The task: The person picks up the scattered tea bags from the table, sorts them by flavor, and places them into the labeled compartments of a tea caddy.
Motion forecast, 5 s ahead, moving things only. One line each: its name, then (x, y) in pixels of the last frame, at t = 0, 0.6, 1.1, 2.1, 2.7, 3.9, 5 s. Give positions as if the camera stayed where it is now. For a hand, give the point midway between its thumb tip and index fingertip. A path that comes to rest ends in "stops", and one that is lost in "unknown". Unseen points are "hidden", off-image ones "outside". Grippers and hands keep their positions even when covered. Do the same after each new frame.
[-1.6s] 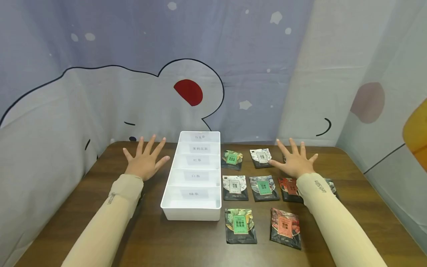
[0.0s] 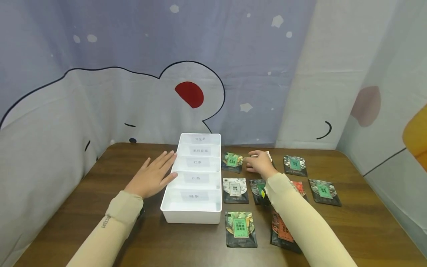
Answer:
green-labeled tea bag: (232, 162) (231, 161) (229, 161) (230, 159) (232, 159) (236, 143) (224, 127)
right hand: (244, 155) (239, 156) (236, 157) (236, 157) (240, 155) (244, 142) (231, 129)

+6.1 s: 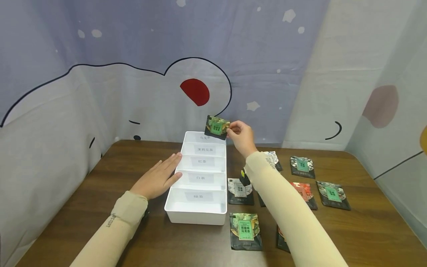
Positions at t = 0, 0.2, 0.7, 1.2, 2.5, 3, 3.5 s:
green-labeled tea bag: (217, 128) (216, 130) (215, 131) (212, 134) (212, 140) stops
right hand: (225, 130) (224, 131) (223, 132) (218, 130) (219, 143) (219, 142) (226, 140)

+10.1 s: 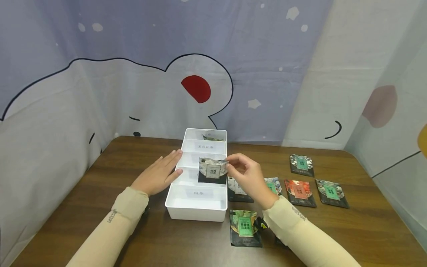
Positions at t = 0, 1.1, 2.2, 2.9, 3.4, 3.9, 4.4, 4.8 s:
white and black tea bag: (213, 171) (210, 183) stops
right hand: (223, 163) (222, 184) (222, 182) (244, 173) (247, 177) (244, 178) stops

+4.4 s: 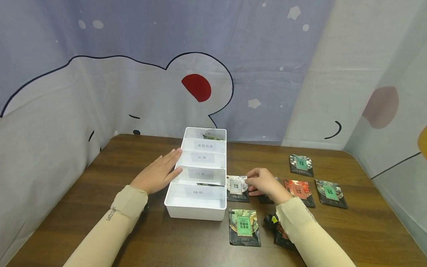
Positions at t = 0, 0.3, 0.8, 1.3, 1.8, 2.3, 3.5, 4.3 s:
white and black tea bag: (237, 188) (237, 187) (237, 186) (238, 182) (243, 173) (246, 164) (224, 158) (212, 173)
right hand: (243, 178) (243, 177) (243, 177) (245, 174) (251, 167) (255, 159) (235, 154) (222, 168)

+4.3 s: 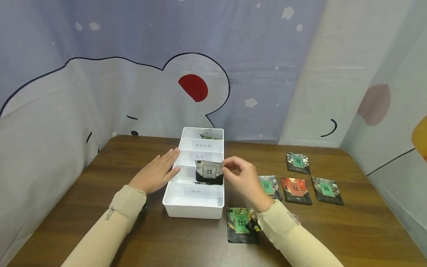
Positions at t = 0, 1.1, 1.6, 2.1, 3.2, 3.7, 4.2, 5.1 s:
white and black tea bag: (209, 172) (207, 181) stops
green-labeled tea bag: (242, 225) (242, 225) (242, 225) (242, 225) (242, 224) (241, 225) (240, 227) (237, 204)
right hand: (219, 167) (218, 180) (220, 182) (231, 187) (247, 211) (249, 213) (249, 210) (246, 192)

